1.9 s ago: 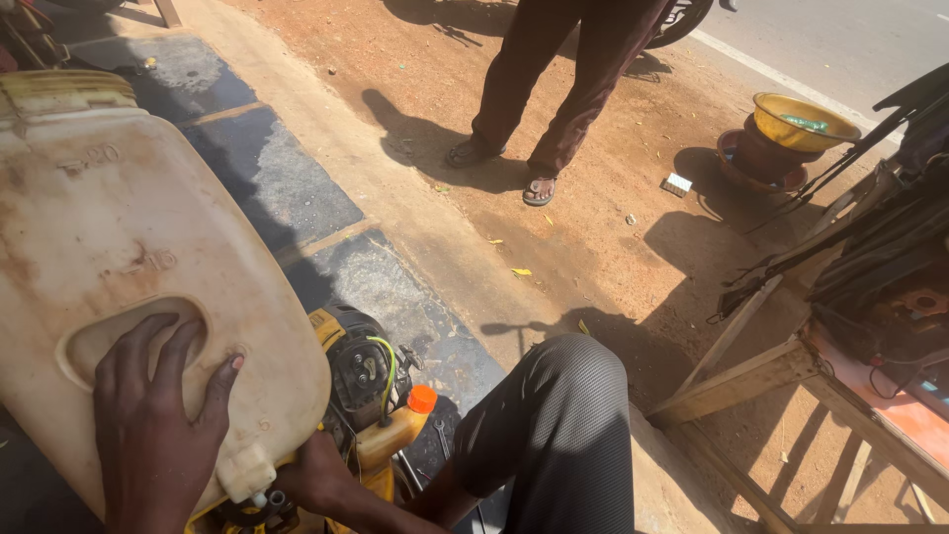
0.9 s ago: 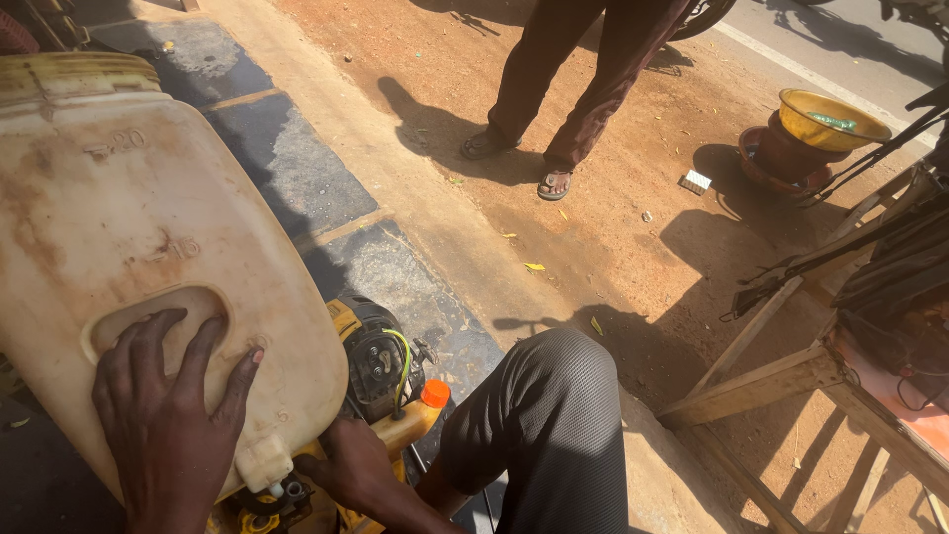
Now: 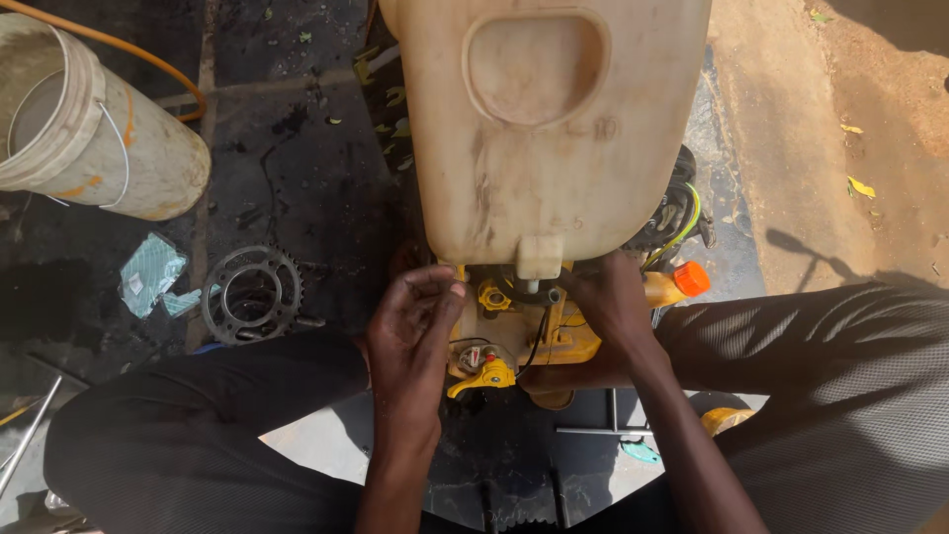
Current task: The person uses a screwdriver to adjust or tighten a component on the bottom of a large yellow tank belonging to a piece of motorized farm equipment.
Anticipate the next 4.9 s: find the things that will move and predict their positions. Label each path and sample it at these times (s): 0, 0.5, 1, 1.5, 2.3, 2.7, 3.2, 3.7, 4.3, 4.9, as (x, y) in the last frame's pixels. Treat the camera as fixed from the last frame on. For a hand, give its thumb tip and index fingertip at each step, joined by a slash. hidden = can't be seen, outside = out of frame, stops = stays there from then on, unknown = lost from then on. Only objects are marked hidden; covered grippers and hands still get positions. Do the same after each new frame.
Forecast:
short black rubber hose: (546, 298) (546, 298) (492, 302) (486, 291) (489, 286) stops
left hand: (457, 296)/(453, 281) (515, 306)/(488, 272) (504, 303)/(502, 301) (501, 291)/(497, 300) (499, 288)/(499, 302) (494, 284)/(502, 299) (472, 282)/(495, 285) (478, 282)/(498, 300) (479, 275)/(501, 262) (493, 286)/(498, 278)
right hand: (555, 274)/(563, 256) (526, 269)/(533, 253) (518, 264)/(521, 248) (520, 254)/(529, 247) (519, 253)/(531, 240) (522, 250)/(532, 238) (529, 256)/(537, 245) (527, 253)/(535, 240) (525, 251)/(549, 269) (525, 247)/(540, 253)

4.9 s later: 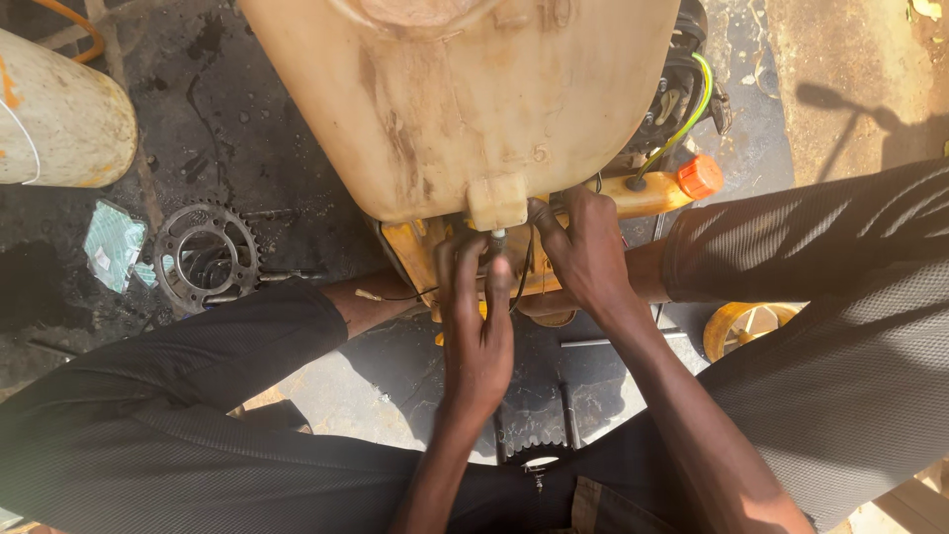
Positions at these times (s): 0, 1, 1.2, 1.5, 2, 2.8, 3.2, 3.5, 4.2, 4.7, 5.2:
left hand: (491, 254)/(498, 240) (492, 248)/(495, 234) (511, 249)/(511, 238) (478, 263)/(467, 236) (480, 250)/(423, 216) (448, 243)/(465, 200) (468, 255)/(457, 201) (457, 253)/(466, 206) (441, 233)/(460, 207) (458, 232)/(476, 224) (458, 241)/(454, 209)
right hand: (531, 200)/(549, 205) (543, 196)/(561, 212) (543, 191)/(561, 211) (542, 201)/(564, 216) (536, 208)/(555, 214) (540, 208)/(555, 216) (545, 210)/(565, 205) (486, 262)/(499, 221) (463, 240)/(476, 210) (463, 242)/(485, 209) (466, 245)/(483, 222)

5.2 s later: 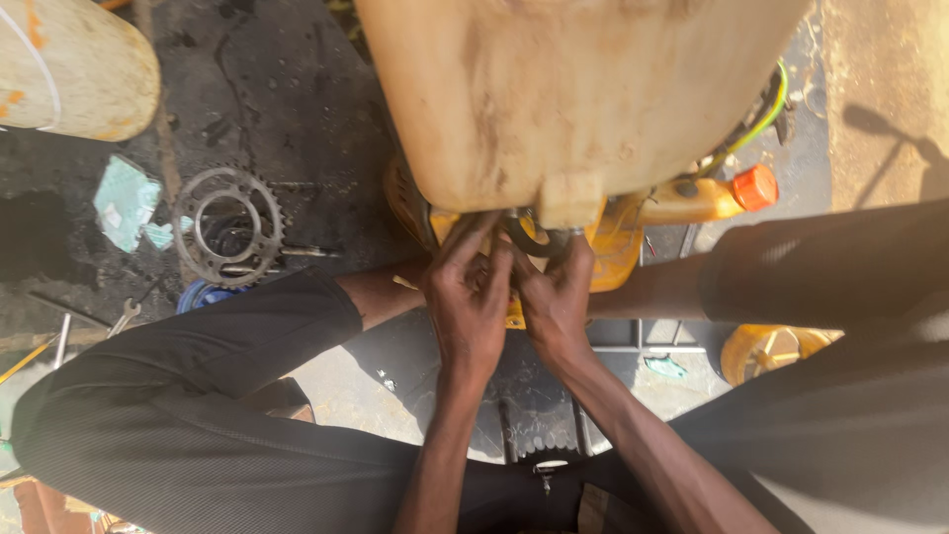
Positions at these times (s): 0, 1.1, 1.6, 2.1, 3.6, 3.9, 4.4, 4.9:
small metal hose clamp: hidden (515, 235) (520, 235) (524, 241) (546, 243) stops
left hand: (504, 237)/(500, 203) (504, 251)/(500, 231) (507, 249)/(508, 229) (505, 256)/(510, 247) (530, 243)/(545, 223) (536, 239)/(550, 225) (529, 237)/(527, 248) (535, 235)/(535, 246)
right hand: (506, 241)/(525, 218) (514, 260)/(531, 237) (522, 266)/(530, 234) (521, 267)/(533, 239) (563, 254)/(590, 230) (567, 248)/(595, 229) (569, 244)/(589, 232) (574, 243)/(589, 237)

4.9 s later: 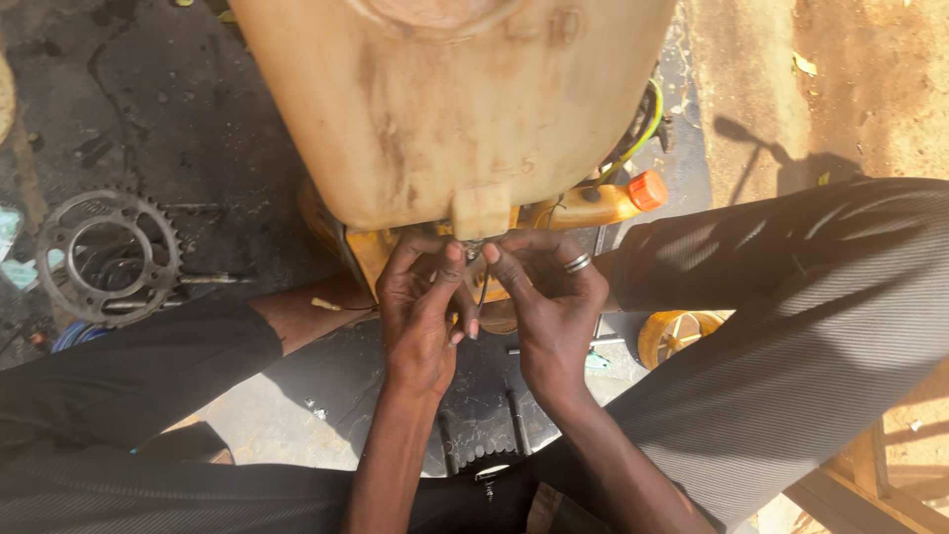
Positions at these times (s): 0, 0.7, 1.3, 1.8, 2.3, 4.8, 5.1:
short black rubber hose: (469, 252) (461, 248) (466, 252) hidden hidden hidden (344, 261)
small metal hose clamp: (472, 249) (469, 246) (474, 251) (396, 247) (323, 242) hidden hidden
right hand: (493, 252)/(507, 245) (613, 333)/(620, 313) (585, 343)/(594, 332) (573, 398)/(590, 373) (616, 453)/(626, 442) (594, 397)/(608, 347) (604, 424)/(626, 366)

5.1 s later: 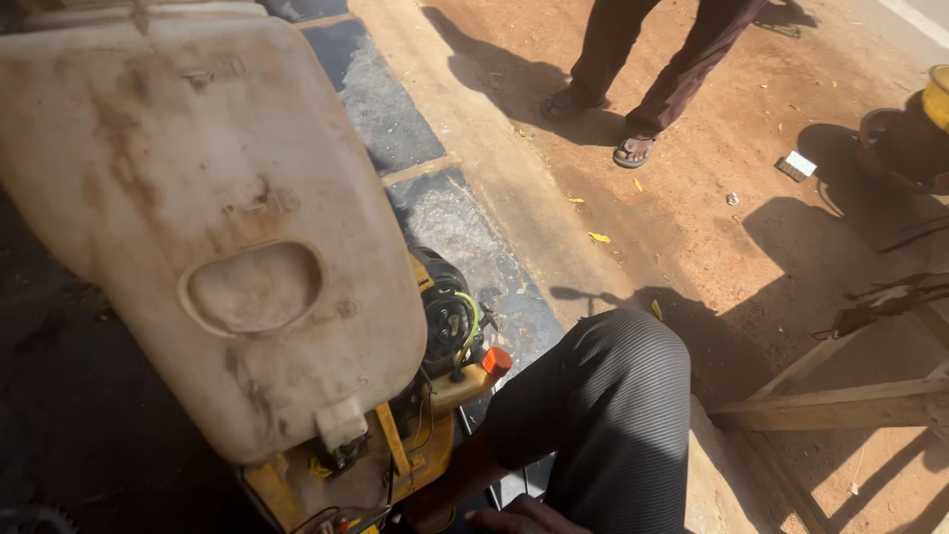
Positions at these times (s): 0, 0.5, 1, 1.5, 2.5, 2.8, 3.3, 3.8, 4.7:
screwdriver with green handle and yellow sleeve: hidden outside outside (400, 528) (584, 468) (547, 466) (581, 470) (615, 462) (539, 467)
left hand: (353, 532)/(350, 501) outside outside outside (366, 452)/(338, 425) (370, 420)/(355, 409) (386, 414)/(368, 415) (359, 420)/(365, 419) (371, 410)/(372, 415)
right hand: (541, 502)/(541, 452) (484, 524)/(467, 467) outside/(457, 525) outside outside/(609, 491) outside/(578, 491) outside/(623, 499) outside/(664, 508) (589, 525)/(567, 497)

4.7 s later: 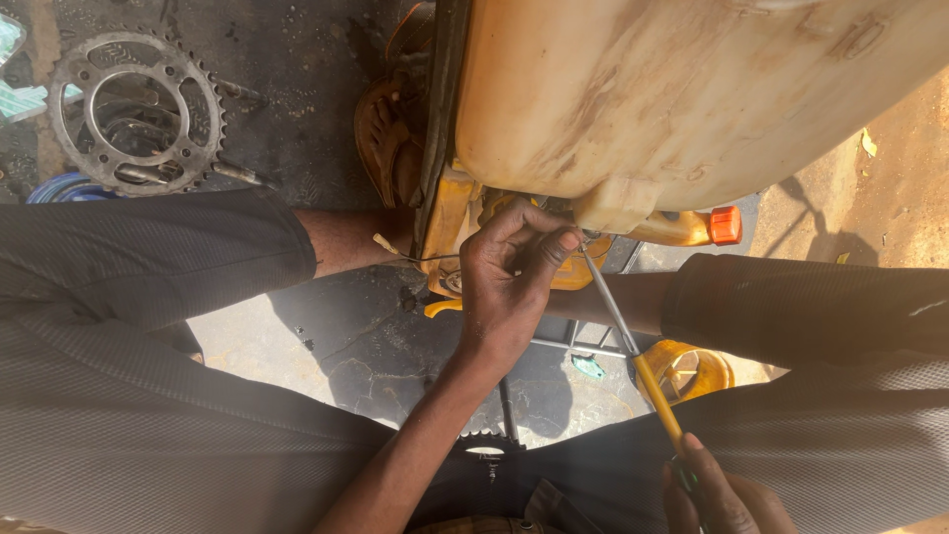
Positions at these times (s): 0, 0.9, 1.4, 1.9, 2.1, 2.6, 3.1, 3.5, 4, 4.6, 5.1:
right hand: (674, 470)/(690, 444) (672, 475)/(696, 443) (675, 470)/(699, 442) (671, 475)/(694, 442) (669, 475)/(688, 446) (662, 477)/(679, 455) (676, 485)/(705, 456) (674, 475)/(703, 448) (671, 479)/(699, 449) (670, 479)/(698, 447) (660, 472)/(683, 442)

